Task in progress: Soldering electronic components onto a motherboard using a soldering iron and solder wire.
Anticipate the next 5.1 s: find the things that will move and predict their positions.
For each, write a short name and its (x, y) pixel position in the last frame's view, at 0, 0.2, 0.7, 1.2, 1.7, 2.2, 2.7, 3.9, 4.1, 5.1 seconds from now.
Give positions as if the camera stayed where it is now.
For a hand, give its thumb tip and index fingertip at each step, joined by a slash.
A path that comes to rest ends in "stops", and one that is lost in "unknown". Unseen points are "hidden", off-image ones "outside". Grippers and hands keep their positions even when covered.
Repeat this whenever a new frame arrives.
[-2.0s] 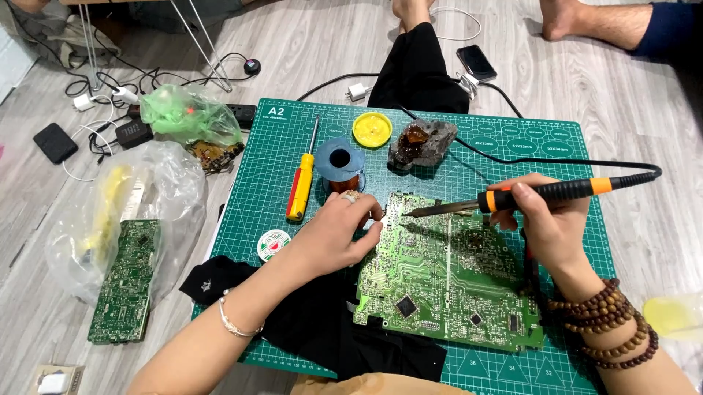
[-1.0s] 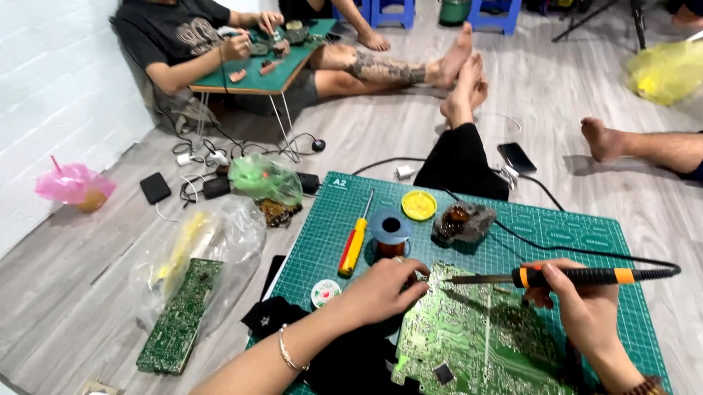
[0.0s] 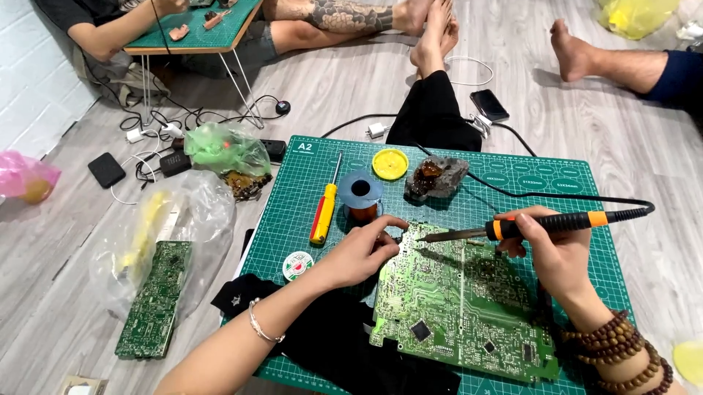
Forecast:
left hand: (395, 248)/(406, 227) (394, 247)/(407, 231) (393, 248)/(405, 229) (391, 247)/(406, 231) (391, 243)/(404, 228) (395, 253)/(406, 233) (393, 254)/(403, 233) (396, 253)/(386, 253) stops

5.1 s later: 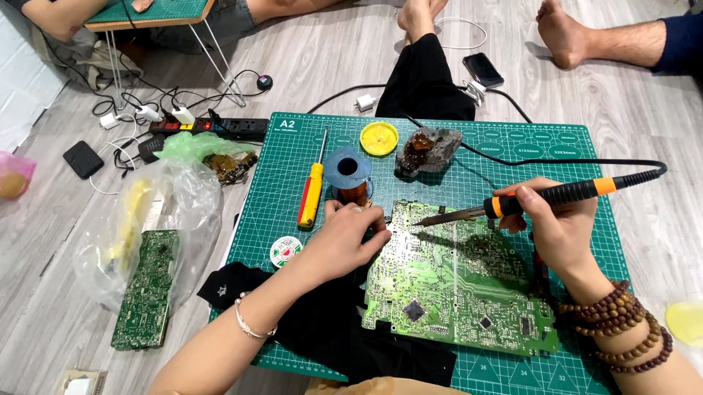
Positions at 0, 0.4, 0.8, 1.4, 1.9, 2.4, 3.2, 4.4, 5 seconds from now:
left hand: (388, 236)/(377, 236) (390, 237)/(377, 239) (390, 235)/(379, 241) (393, 236)/(383, 236) (385, 235)/(376, 235) (388, 241)/(380, 241) (390, 235)/(383, 236) (385, 233)/(390, 219) (378, 235)/(373, 232)

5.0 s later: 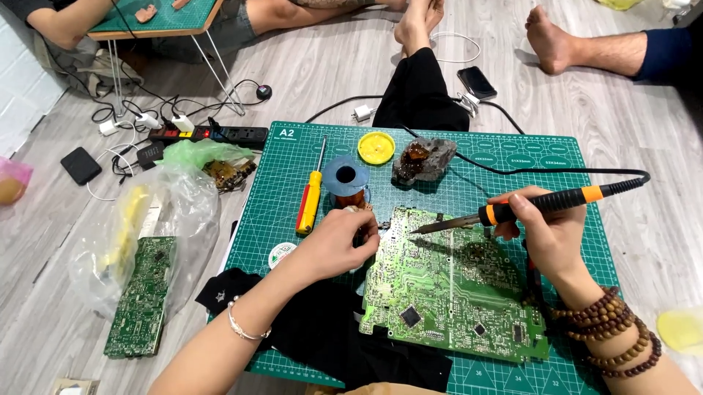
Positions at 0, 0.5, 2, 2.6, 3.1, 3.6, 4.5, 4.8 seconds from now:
left hand: (374, 242)/(370, 239) (381, 241)/(375, 237) (390, 239)/(380, 245) (386, 241)/(381, 246) (387, 239)/(378, 244) (389, 239)/(381, 240) (387, 239)/(382, 237) (387, 240)/(386, 230)

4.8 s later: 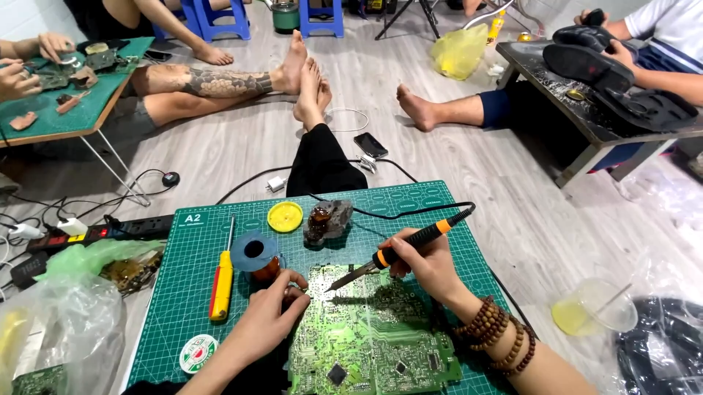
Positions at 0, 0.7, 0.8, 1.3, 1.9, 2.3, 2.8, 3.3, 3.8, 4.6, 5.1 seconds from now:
left hand: (305, 300)/(304, 290) (302, 295)/(305, 284) (302, 296)/(305, 285) (302, 298)/(305, 284) (302, 298)/(303, 290) (301, 297)/(304, 294) (298, 301)/(303, 289) (298, 300)/(303, 286) (300, 300)/(303, 285) (286, 296)/(297, 291) (288, 303)/(295, 300)

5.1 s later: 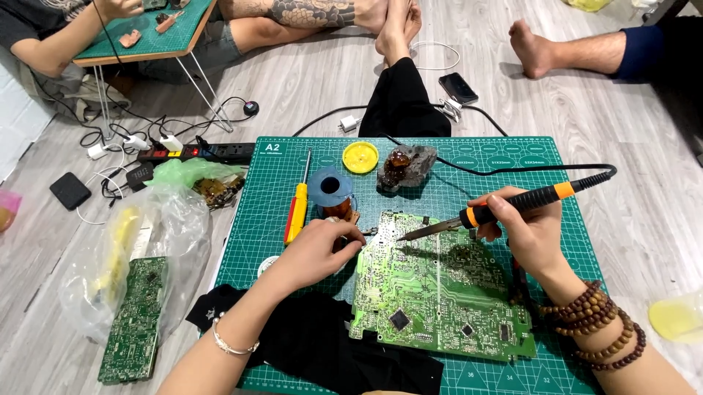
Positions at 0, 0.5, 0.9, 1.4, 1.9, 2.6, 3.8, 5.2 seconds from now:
left hand: (356, 245)/(362, 243) (354, 246)/(361, 245) (358, 243)/(365, 242) (358, 241)/(369, 242) (364, 239)/(371, 236) (367, 237)/(374, 233) (361, 238)/(369, 234) (367, 237)/(371, 239)

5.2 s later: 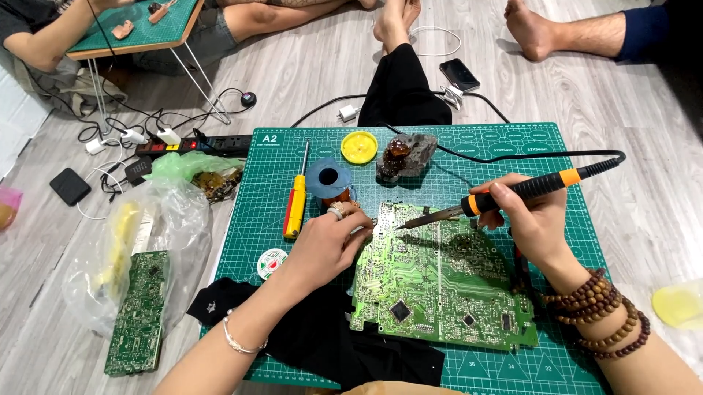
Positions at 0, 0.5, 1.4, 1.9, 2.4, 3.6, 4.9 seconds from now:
left hand: (366, 228)/(370, 231) (363, 228)/(370, 225) (368, 234)/(369, 233) (368, 231)/(368, 230) (364, 226)/(364, 224) (363, 238)/(369, 231) (379, 251)/(367, 225)
right hand: (495, 183)/(476, 192) (494, 182)/(475, 191) (502, 181)/(480, 190) (498, 183)/(475, 192) (502, 178)/(480, 186) (488, 183)/(470, 189) (481, 197)/(469, 197)

